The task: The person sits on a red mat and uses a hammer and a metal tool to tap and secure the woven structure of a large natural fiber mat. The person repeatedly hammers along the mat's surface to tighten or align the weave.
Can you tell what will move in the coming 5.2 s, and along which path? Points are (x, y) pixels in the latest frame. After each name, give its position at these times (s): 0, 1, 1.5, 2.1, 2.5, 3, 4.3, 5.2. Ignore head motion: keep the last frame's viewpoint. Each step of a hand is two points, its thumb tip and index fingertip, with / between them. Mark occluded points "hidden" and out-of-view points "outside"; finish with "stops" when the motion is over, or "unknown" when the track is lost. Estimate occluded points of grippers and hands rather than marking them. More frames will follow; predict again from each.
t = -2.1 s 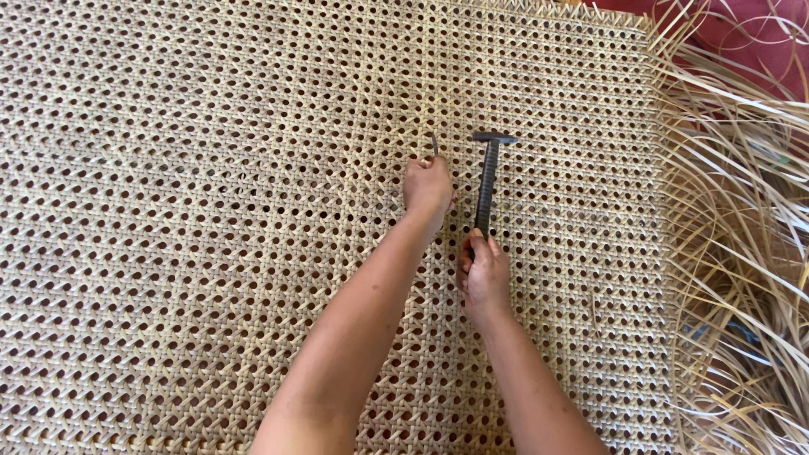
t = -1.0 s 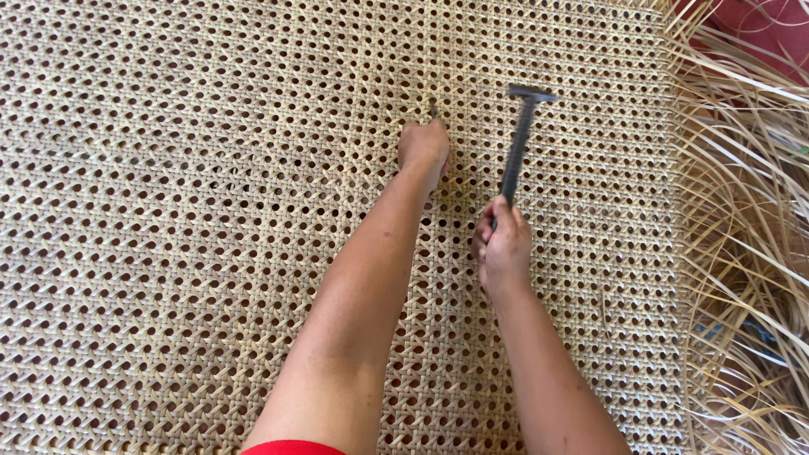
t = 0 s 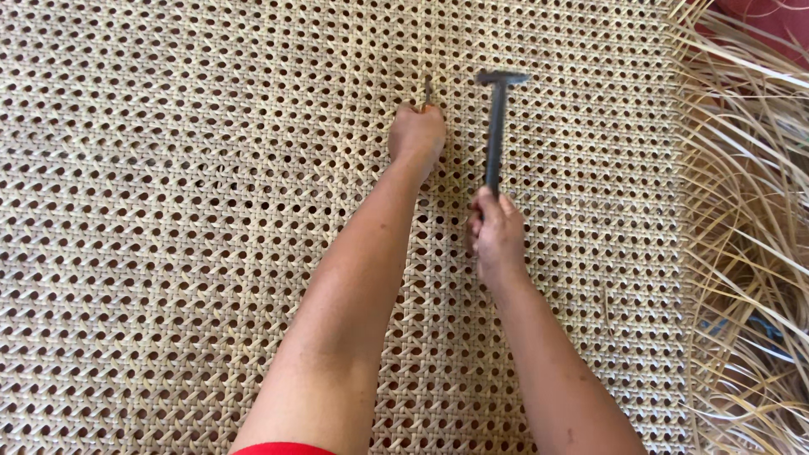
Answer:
dark metal hammer with ribbed handle: (496, 139) (476, 317) (474, 355) (496, 260) (492, 233) (485, 236) (475, 169) (435, 152)
small orange-handled screwdriver: (426, 104) (375, 310) (400, 323) (403, 136) (411, 136) (413, 131) (415, 125) (410, 105)
left hand: (435, 116)/(430, 125) (373, 321)/(381, 324) (400, 330)/(406, 338) (412, 138)/(407, 142) (421, 142)/(415, 144) (422, 137)/(416, 136) (423, 138)/(413, 132) (412, 115)/(408, 115)
right hand: (481, 187)/(469, 202) (476, 368)/(459, 395) (473, 401)/(459, 422) (496, 308)/(480, 327) (494, 279)/(480, 297) (489, 280)/(474, 296) (472, 214)/(460, 234) (427, 197)/(429, 222)

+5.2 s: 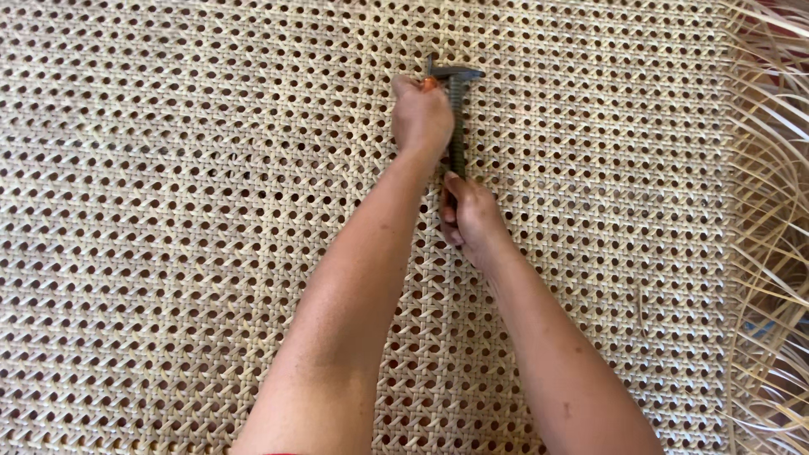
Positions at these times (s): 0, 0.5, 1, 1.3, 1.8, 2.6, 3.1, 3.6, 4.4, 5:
dark metal hammer with ribbed handle: (456, 133) (484, 132) (519, 111) (479, 89) (514, 158) (502, 154) (480, 176) (474, 178) (462, 186) (491, 281)
small orange-handled screwdriver: (430, 83) (429, 97) (429, 69) (426, 71) (416, 131) (422, 120) (421, 145) (420, 142) (418, 151) (378, 258)
left hand: (432, 94)/(428, 94) (435, 112)/(425, 103) (431, 76)/(404, 61) (431, 79)/(421, 71) (418, 151)/(410, 142) (429, 138)/(417, 130) (425, 166)/(415, 151) (430, 160)/(419, 151) (424, 168)/(414, 160) (384, 271)/(379, 264)
right hand: (447, 180)/(449, 206) (472, 174)/(465, 195) (502, 156)/(479, 171) (472, 133)/(458, 152) (501, 208)/(485, 228) (481, 189)/(465, 208) (472, 215)/(463, 238) (470, 219)/(458, 242) (463, 230)/(449, 258) (492, 315)/(473, 340)

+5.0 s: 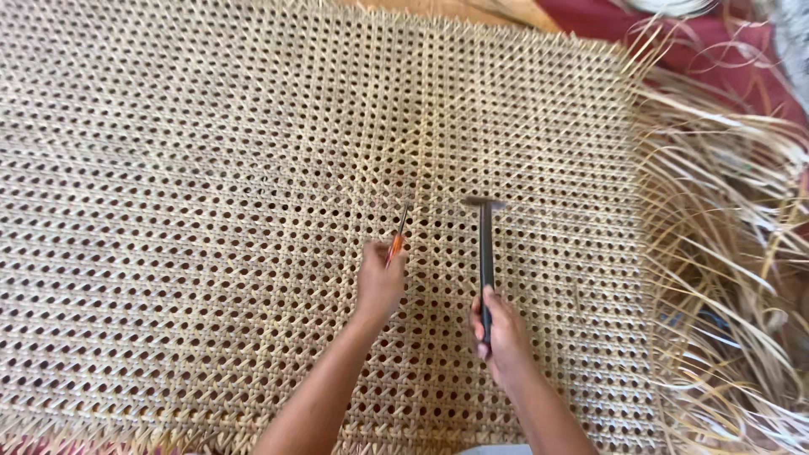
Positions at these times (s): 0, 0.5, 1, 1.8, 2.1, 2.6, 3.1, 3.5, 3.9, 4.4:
dark metal hammer with ribbed handle: (487, 263) (480, 329) (471, 358) (486, 384) (495, 413) (461, 414) (456, 398) (440, 395) (456, 404) (446, 390)
small orange-handled screwdriver: (397, 241) (364, 364) (349, 365) (354, 392) (362, 423) (402, 378) (401, 370) (402, 366) (405, 363) (404, 356)
left hand: (402, 251)/(397, 248) (369, 376)/(369, 371) (353, 381)/(347, 369) (366, 416)/(360, 393) outside/(367, 413) (406, 397)/(402, 378) (408, 384)/(407, 374) (404, 379)/(401, 370) (412, 378)/(408, 368) (415, 373)/(409, 362)
right hand: (486, 290)/(470, 310) (465, 364)/(458, 359) (466, 377)/(455, 380) (486, 402)/(474, 403) (482, 446)/(474, 426) (461, 425)/(450, 441) (448, 412)/(445, 428) (437, 412)/(436, 429) (452, 417)/(444, 433) (446, 405)/(443, 424)

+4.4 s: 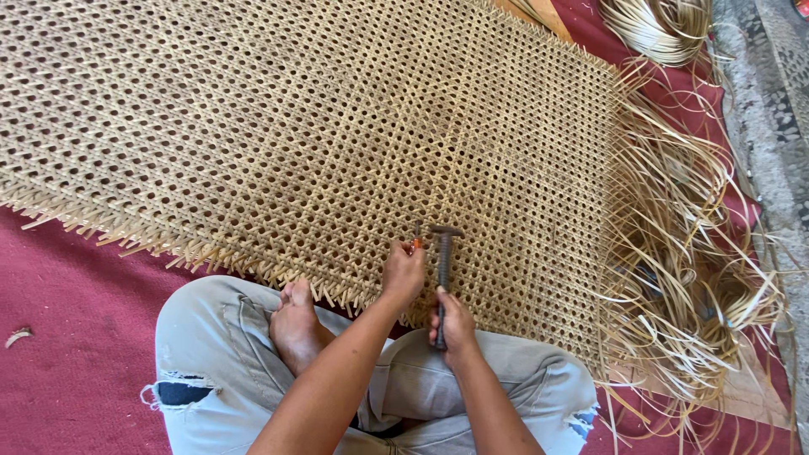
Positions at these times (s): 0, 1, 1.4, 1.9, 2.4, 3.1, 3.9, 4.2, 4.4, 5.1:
dark metal hammer with ribbed handle: (444, 278) (441, 272) (466, 254) (458, 256) (454, 243) (507, 227) (475, 224) (461, 228) (464, 228) (448, 216)
small orange-handled screwdriver: (417, 244) (421, 237) (424, 223) (427, 216) (426, 208) (428, 200) (431, 192) (435, 197) (434, 184) (429, 183)
left hand: (426, 254)/(417, 254) (423, 247)/(419, 247) (425, 230)/(419, 230) (427, 225)/(422, 223) (424, 217)/(417, 215) (428, 209)/(421, 209) (432, 199)/(425, 200) (435, 207)/(429, 204) (435, 195)/(428, 192) (429, 191)/(424, 191)
right hand: (442, 289)/(437, 304) (436, 280)/(429, 295) (454, 264)/(444, 274) (448, 265)/(440, 277) (448, 251)/(440, 263) (494, 233)/(484, 243) (464, 232)/(449, 243) (454, 237)/(442, 243) (462, 239)/(453, 239) (446, 240)/(442, 230)

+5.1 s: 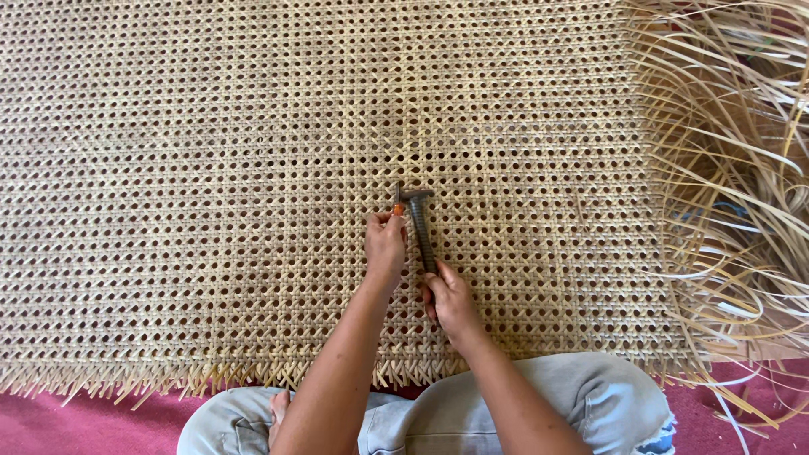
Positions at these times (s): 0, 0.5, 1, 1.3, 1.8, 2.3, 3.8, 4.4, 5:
dark metal hammer with ribbed handle: (425, 245) (455, 228) (419, 229) (437, 240) (490, 303) (480, 327) (483, 368) (461, 369) (443, 393)
small orange-handled screwdriver: (397, 210) (397, 195) (397, 198) (390, 243) (413, 340) (384, 337) (408, 339) (405, 348) (407, 355)
left hand: (398, 221)/(397, 219) (400, 206)/(397, 207) (398, 208)/(396, 209) (396, 257)/(393, 255) (416, 357)/(410, 344) (388, 352)/(381, 339) (418, 354)/(414, 348) (410, 359)/(409, 355) (414, 368)/(408, 361)
right hand: (429, 278)/(427, 261) (454, 263)/(455, 241) (434, 272)/(433, 254) (446, 266)/(438, 253) (484, 329)/(479, 326) (473, 343)/(480, 357) (471, 383)/(465, 379) (456, 388)/(451, 387) (442, 411)/(438, 410)

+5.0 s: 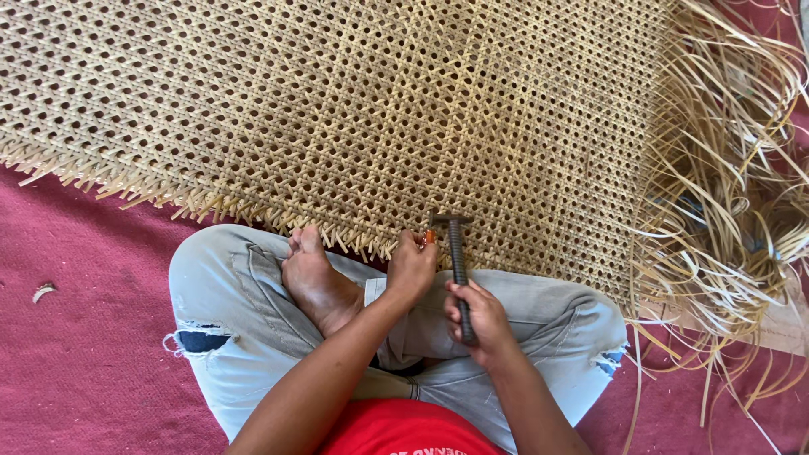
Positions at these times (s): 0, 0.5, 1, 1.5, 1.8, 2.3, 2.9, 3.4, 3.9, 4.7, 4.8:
dark metal hammer with ribbed handle: (459, 272) (504, 277) (462, 279) (503, 285) (457, 297) (502, 276) (493, 269) (483, 268) (483, 249) (469, 239) (484, 236)
small orange-handled screwdriver: (430, 236) (426, 251) (423, 251) (421, 264) (420, 261) (425, 249) (429, 235) (435, 240) (436, 219) (439, 206) (443, 207)
left hand: (437, 246)/(426, 245) (427, 260)/(419, 257) (429, 259)/(421, 259) (421, 277)/(413, 277) (423, 268)/(417, 270) (427, 257)/(420, 257) (431, 239)/(427, 246) (436, 253)/(431, 246) (439, 228)/(430, 228) (441, 217)/(434, 219) (445, 221)/(437, 221)
right hand: (454, 286)/(449, 286) (493, 290)/(486, 288) (459, 296)/(450, 295) (495, 299)/(487, 296) (452, 313)/(441, 311) (491, 290)/(482, 287) (482, 280)/(476, 281) (471, 280)/(464, 280) (467, 263)/(463, 263) (461, 256)/(458, 260) (478, 249)/(474, 253)

